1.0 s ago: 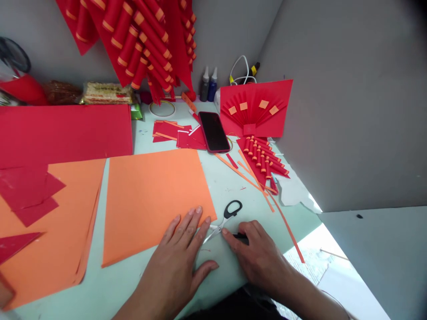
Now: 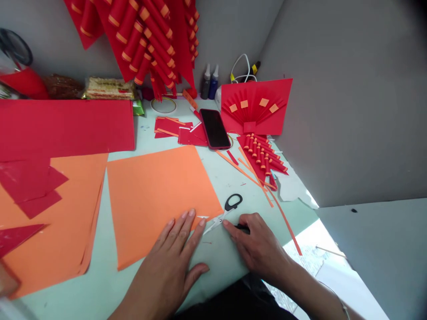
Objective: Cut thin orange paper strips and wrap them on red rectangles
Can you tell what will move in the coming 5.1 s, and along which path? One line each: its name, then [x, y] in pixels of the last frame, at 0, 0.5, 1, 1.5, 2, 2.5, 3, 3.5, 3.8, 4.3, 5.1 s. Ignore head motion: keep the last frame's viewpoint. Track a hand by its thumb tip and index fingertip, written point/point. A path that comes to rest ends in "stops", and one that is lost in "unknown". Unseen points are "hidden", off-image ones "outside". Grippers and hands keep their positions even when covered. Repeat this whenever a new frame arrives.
left hand: [207, 263]/[205, 224] [207, 263]/[203, 224] [208, 263]/[204, 224] [207, 262]/[205, 223] [204, 261]/[200, 222] [203, 276]/[196, 231] [201, 274]/[195, 231] [202, 276]/[196, 232] [198, 279]/[192, 235] [201, 281]/[194, 237] [201, 262]/[200, 226]
right hand: [239, 238]/[225, 223] [239, 243]/[224, 225] [242, 244]/[225, 226] [241, 245]/[225, 228] [239, 247]/[223, 229] [239, 245]/[222, 229] [238, 246]/[221, 229] [240, 238]/[225, 224] [238, 238]/[233, 218] [232, 243]/[222, 230] [231, 244]/[224, 227]

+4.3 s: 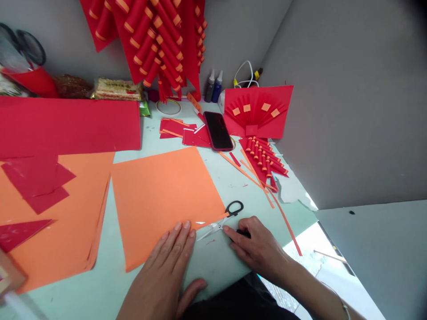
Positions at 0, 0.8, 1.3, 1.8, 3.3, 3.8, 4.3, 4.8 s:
small black-handled scissors: [223, 224] [222, 223] [222, 223] [222, 224] [218, 217] [221, 218] stops
left hand: [204, 278]/[199, 234] [204, 259]/[203, 224] [205, 256]/[203, 221] [205, 257]/[203, 222] [202, 251]/[203, 221] stops
right hand: [234, 242]/[224, 228] [233, 242]/[226, 226] [235, 245]/[226, 226] [237, 244]/[224, 229] [223, 231]/[217, 213] [234, 235]/[225, 220] [235, 236]/[223, 222] [236, 236]/[223, 224]

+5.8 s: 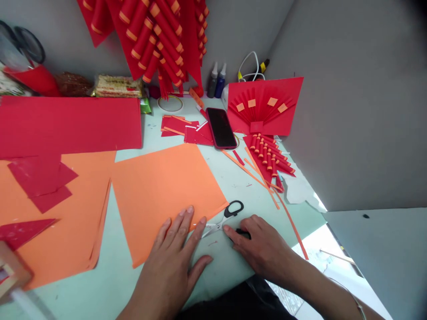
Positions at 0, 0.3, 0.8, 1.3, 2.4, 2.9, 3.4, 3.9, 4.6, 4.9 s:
small black-handled scissors: [222, 224] [221, 225] [220, 226] [218, 226] [217, 229] [217, 230] [216, 230] [215, 233] [217, 227] [218, 225]
left hand: [207, 252]/[205, 220] [206, 252]/[205, 220] [197, 271]/[196, 231] [198, 268]/[195, 230] [198, 265]/[196, 228] [197, 265]/[196, 229] [199, 266]/[196, 229] [199, 265]/[195, 228] [191, 267]/[189, 232] [194, 270]/[190, 232]
right hand: [237, 244]/[224, 228] [236, 245]/[223, 230] [235, 245]/[223, 229] [233, 246]/[220, 230] [236, 248]/[219, 232] [235, 249]/[218, 233] [235, 251]/[217, 234] [231, 253]/[217, 236] [226, 248]/[218, 231] [226, 254]/[220, 227]

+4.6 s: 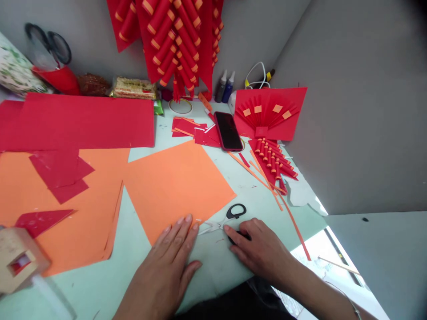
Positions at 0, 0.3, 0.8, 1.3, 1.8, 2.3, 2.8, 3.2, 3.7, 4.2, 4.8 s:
left hand: [200, 261]/[200, 227] [203, 265]/[200, 227] [202, 265]/[200, 227] [203, 265]/[200, 227] [203, 265]/[201, 227] [204, 265]/[201, 226] [204, 265]/[202, 226] [202, 265]/[198, 226] [206, 265]/[200, 226] [207, 267]/[199, 228] [205, 278]/[196, 237]
right hand: [233, 246]/[224, 228] [232, 252]/[227, 225] [237, 247]/[226, 228] [237, 244]/[224, 226] [239, 243]/[225, 225] stops

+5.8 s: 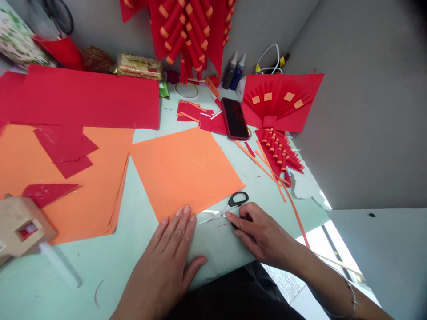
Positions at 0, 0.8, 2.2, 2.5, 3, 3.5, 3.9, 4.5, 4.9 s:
square orange paper sheet: [185, 175] [185, 176] [185, 175] [188, 174] [195, 172] [196, 172] stops
left hand: [206, 259]/[198, 218] [205, 258]/[197, 218] [201, 261]/[189, 222] [204, 255]/[194, 218] [203, 255]/[195, 221] [203, 255]/[194, 221] [204, 256]/[195, 220] [200, 258]/[192, 222] [200, 259]/[192, 222]
right hand: [239, 232]/[224, 215] [235, 237]/[220, 219] [234, 240]/[218, 221] [234, 236]/[218, 217] [237, 232]/[221, 215] [237, 235]/[222, 216] [235, 237]/[220, 218] stops

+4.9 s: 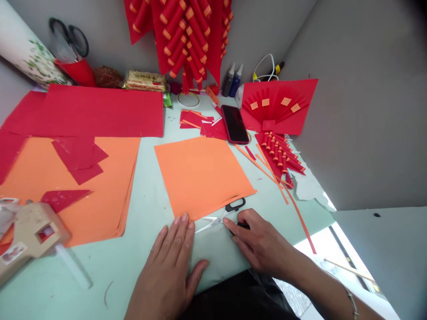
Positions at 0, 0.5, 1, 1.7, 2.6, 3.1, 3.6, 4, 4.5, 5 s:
square orange paper sheet: [202, 177] [203, 179] [209, 174] [207, 175] [206, 177] [207, 178] [209, 178] [209, 177] [209, 177] [210, 173]
small black-handled scissors: [223, 219] [222, 218] [225, 210] [227, 214] [227, 219] [229, 223] [228, 222] [228, 223] [228, 224] [226, 216]
left hand: [205, 261]/[196, 224] [200, 263]/[190, 227] [212, 257]/[202, 223] [211, 256]/[200, 225] [211, 252]/[203, 224] [209, 250]/[203, 224] [210, 259]/[202, 226] [210, 258]/[201, 227] [209, 259]/[201, 226] [214, 258]/[202, 225]
right hand: [238, 242]/[224, 222] [238, 239]/[223, 220] [239, 232]/[226, 213] [240, 235]/[227, 215] [240, 245]/[227, 222] [243, 248]/[229, 224] [243, 248]/[228, 223] [242, 248]/[229, 225] [242, 249]/[228, 227] [240, 241]/[227, 220]

